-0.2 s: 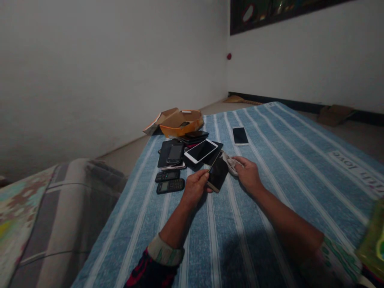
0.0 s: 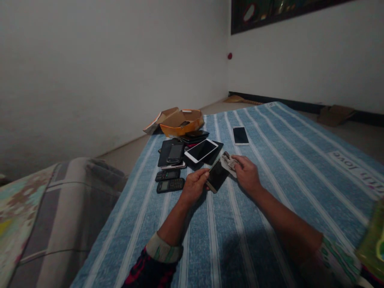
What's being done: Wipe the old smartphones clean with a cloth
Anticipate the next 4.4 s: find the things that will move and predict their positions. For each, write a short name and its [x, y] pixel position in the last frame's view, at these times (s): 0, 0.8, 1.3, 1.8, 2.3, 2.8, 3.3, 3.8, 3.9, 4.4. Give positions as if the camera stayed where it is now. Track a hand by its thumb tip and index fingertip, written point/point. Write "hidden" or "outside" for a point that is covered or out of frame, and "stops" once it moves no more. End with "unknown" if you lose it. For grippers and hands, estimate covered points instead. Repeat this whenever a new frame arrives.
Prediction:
gold smartphone: [218, 175] [219, 178] [224, 175] [222, 177] [224, 175] stops
crumpled white cloth: [229, 164] [220, 173] [211, 179] [223, 171] [214, 183] [217, 178] [215, 182] [215, 183] [216, 182] [219, 181]
left hand: [212, 174]/[213, 174] [212, 178]/[213, 174] [214, 188]/[212, 170] [221, 197]/[215, 169] [218, 194]/[213, 167] [217, 194]/[214, 168] [217, 194]/[216, 170] [216, 193]/[219, 173] [217, 193]/[220, 174] [217, 194]/[223, 174]
right hand: [236, 163]/[229, 157] [224, 177]/[218, 170] [219, 183]/[207, 175] [230, 173]/[221, 169] [220, 181]/[211, 174] [222, 178]/[216, 171] [222, 181]/[210, 172] [222, 181]/[209, 168] [222, 179]/[210, 167] [222, 174]/[219, 174]

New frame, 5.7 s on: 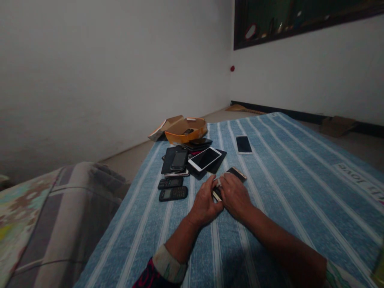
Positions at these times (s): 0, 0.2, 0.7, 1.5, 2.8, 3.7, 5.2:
crumpled white cloth: [217, 183] [218, 182] [221, 183] [222, 181] [228, 177] [227, 179] [223, 174]
left hand: [222, 202]/[217, 175] [222, 202]/[217, 174] [221, 203]/[217, 176] [220, 203]/[219, 177] [219, 204]/[221, 182] [219, 205]/[221, 182] [216, 201]/[222, 178]
right hand: [222, 185]/[218, 183] [226, 185]/[219, 183] [225, 186]/[217, 185] [227, 184]/[218, 180] [234, 184]/[224, 179] [232, 188]/[221, 183] [228, 179]/[220, 175]

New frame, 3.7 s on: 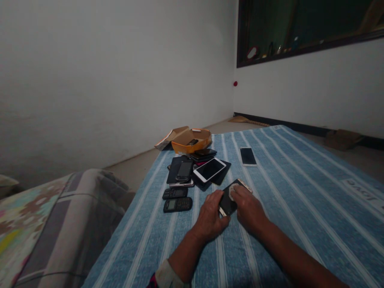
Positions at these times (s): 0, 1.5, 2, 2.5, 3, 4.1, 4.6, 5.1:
crumpled white cloth: [233, 191] [229, 185] [230, 188] [232, 190] [232, 192] [252, 180] [254, 184] [233, 189]
left hand: [225, 218]/[227, 193] [223, 214]/[228, 189] [226, 209]/[233, 189] [222, 211]/[226, 187] [219, 212]/[222, 189] [222, 212]/[223, 191] stops
right hand: [238, 200]/[227, 194] [234, 190]/[226, 186] [234, 190]/[229, 193] [235, 190]/[230, 193] [236, 192]/[230, 194] [256, 182]/[248, 177] [255, 184]/[250, 187] [240, 193]/[231, 189]

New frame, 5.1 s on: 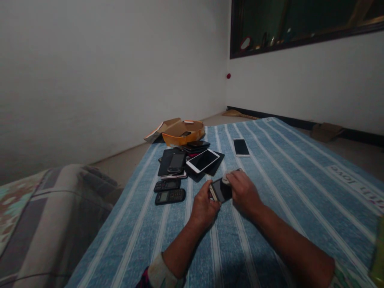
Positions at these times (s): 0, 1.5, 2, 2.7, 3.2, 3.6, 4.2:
crumpled white cloth: [226, 179] [222, 185] [220, 188] [219, 191] [213, 188] [220, 192] [223, 194]
left hand: [217, 202]/[215, 181] [223, 201]/[215, 180] [222, 203]/[216, 180] [220, 205]/[217, 180] [221, 204]/[218, 181] [223, 207]/[218, 180] [225, 209]/[216, 180]
right hand: [233, 182]/[224, 179] [228, 191]/[221, 187] [225, 199]/[217, 192] [219, 202]/[214, 197] [212, 197]/[210, 196] [218, 204]/[213, 200] [225, 206]/[218, 201]

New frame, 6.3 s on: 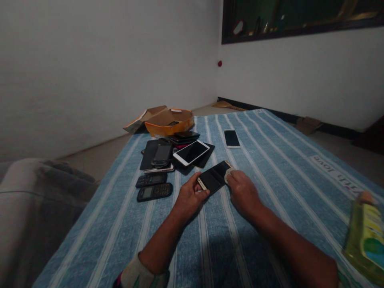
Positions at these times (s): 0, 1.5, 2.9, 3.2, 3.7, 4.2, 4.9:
gold smartphone: [215, 178] [216, 178] [215, 179] [216, 178] [216, 178] [219, 175] [223, 180]
crumpled white cloth: [228, 175] [225, 163] [215, 162] [213, 164] [209, 169] [204, 175] [214, 188]
left hand: [212, 192]/[206, 175] [211, 195]/[204, 173] [203, 192]/[202, 171] [203, 192]/[202, 170] [203, 192]/[202, 169] [203, 189]/[204, 173] [214, 196]/[216, 198]
right hand: [231, 183]/[224, 182] [229, 165]/[223, 165] [216, 169]/[212, 169] [212, 171]/[209, 174] [215, 172]/[210, 174] [208, 180]/[202, 180] [221, 191]/[212, 187]

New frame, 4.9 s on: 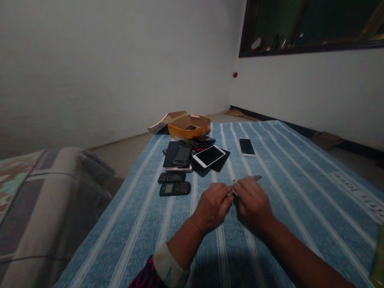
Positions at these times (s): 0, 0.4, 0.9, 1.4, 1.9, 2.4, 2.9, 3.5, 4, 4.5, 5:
crumpled white cloth: [233, 190] [245, 183] [233, 190] [241, 186] [243, 181] [245, 176] [245, 177] [245, 177] hidden hidden hidden
left hand: [232, 196]/[234, 199] [237, 207]/[236, 203] [230, 200]/[226, 180] [229, 201]/[224, 177] [226, 198]/[222, 175] [228, 202]/[224, 178] [228, 202]/[225, 178] [229, 202]/[224, 177] [229, 200]/[226, 178] [226, 197]/[221, 172] [226, 198]/[221, 175]
right hand: [239, 193]/[231, 188] [250, 188]/[241, 186] [234, 198]/[228, 198] [242, 189]/[237, 190] [218, 190]/[216, 191] [248, 178]/[243, 179] [250, 179]/[247, 180] [249, 179]/[245, 180] [231, 181]/[227, 184] [223, 186]/[218, 185] [223, 187]/[217, 187]

